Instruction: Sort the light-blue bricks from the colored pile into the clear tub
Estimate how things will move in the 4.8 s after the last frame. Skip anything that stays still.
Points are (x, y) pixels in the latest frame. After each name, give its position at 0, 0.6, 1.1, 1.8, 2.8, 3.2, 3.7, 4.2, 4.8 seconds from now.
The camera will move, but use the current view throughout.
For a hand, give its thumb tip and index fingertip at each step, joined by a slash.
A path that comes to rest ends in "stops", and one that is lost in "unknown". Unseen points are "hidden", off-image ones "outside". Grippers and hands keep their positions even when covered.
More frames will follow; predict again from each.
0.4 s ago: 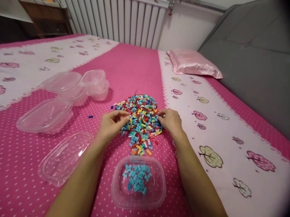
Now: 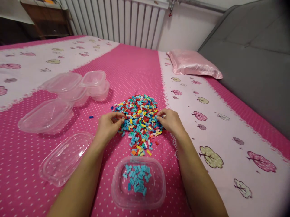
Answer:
left hand: (125, 120)/(125, 118) (132, 116)/(136, 111) (133, 117)/(134, 115) (141, 137)/(140, 134) (138, 157)/(136, 142) (138, 139)/(141, 129) (134, 120)/(130, 114) (132, 123)/(133, 121) (134, 127)/(137, 126)
right hand: (158, 117)/(157, 117) (152, 122)/(150, 120) (157, 119)/(153, 116) (150, 116)/(148, 115) (151, 160)/(146, 137) (139, 141)/(140, 128) (150, 117)/(147, 110) (148, 127)/(148, 124) (150, 125)/(149, 123)

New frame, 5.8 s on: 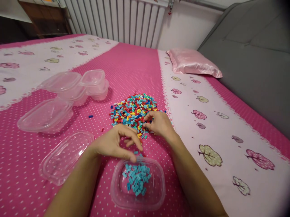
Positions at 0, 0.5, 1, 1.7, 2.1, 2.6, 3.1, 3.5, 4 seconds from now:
clear plastic tub with light-blue bricks: (138, 183) (138, 183) (138, 183) (138, 183) (138, 183) (138, 183) (138, 183) (138, 183) (136, 197)
light-blue brick: hidden hidden hidden (134, 121) (138, 162) hidden hidden hidden hidden
small bunch of light-blue bricks: (138, 154) (138, 154) (138, 154) (138, 154) (138, 154) (138, 154) (139, 161) (138, 155) (143, 142)
left hand: (140, 160)/(141, 153) (133, 124)/(132, 119) (132, 124)/(132, 122) (138, 124)/(132, 121) (140, 168)/(140, 161) (129, 126)/(129, 126) (134, 131)/(135, 127) (132, 164)/(135, 158) (127, 183)/(134, 180)
right hand: (145, 125)/(145, 122) (148, 123)/(145, 120) (149, 124)/(147, 118) (152, 141)/(148, 127) (146, 143)/(141, 140) (142, 159)/(133, 160) (140, 162)/(133, 163) (142, 157)/(136, 159) (150, 144)/(143, 147)

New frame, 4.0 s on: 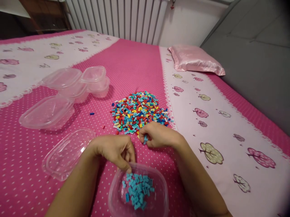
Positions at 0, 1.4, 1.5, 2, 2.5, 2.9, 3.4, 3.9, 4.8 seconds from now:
clear plastic tub with light-blue bricks: (138, 193) (147, 146) stops
left hand: (129, 179)/(136, 176) (143, 134)/(143, 132) (142, 134)/(143, 133) (142, 133)/(142, 132) stops
right hand: (151, 142)/(144, 144) (153, 119)/(153, 115) (152, 120)/(151, 116) (153, 119)/(150, 118) (155, 121)/(152, 120) (156, 122)/(153, 122) (157, 114)/(153, 111) (154, 118)/(152, 113) (150, 133)/(144, 125)

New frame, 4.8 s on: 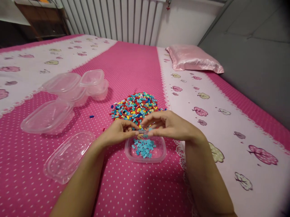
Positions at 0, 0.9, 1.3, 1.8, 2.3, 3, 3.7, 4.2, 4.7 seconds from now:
right hand: (148, 134)/(142, 127) (153, 119)/(150, 118) (154, 116)/(150, 111) (171, 124)/(167, 118) (164, 117)/(161, 113) (161, 111)/(158, 110) (158, 115)/(157, 111) (155, 117)/(152, 113) (163, 114)/(160, 109)

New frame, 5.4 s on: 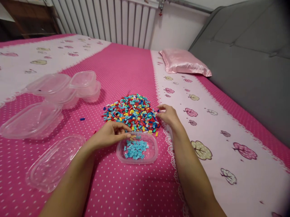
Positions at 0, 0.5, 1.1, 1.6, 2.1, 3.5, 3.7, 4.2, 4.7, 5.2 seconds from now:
right hand: (158, 114)/(157, 108) (156, 111)/(150, 109) (155, 106)/(155, 105) (149, 115)/(147, 112) (159, 115)/(155, 114) (155, 114)/(151, 113) (152, 117)/(149, 114) (149, 117)/(145, 116) (148, 116)/(146, 116) (147, 114)/(146, 114)

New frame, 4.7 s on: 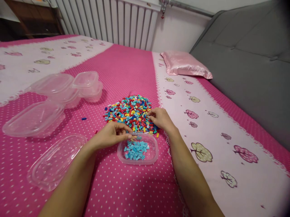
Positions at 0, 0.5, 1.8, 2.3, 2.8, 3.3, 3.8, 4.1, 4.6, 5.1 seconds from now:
left hand: (133, 137)/(133, 135) (133, 136)/(133, 136) (133, 137)/(133, 136) (133, 136)/(133, 136) (133, 136)/(133, 136) (133, 136)/(133, 136) (133, 136)/(133, 136) (133, 137)/(133, 136) (131, 130)/(130, 129) (126, 123)/(123, 121)
right hand: (149, 117)/(147, 117) (148, 115)/(147, 114) (156, 129)/(155, 127) (155, 118)/(156, 122) (155, 110)/(152, 107) (159, 120)/(153, 116) (154, 113)/(153, 111) (148, 116)/(146, 113) (157, 118)/(155, 113) (160, 117)/(157, 114)

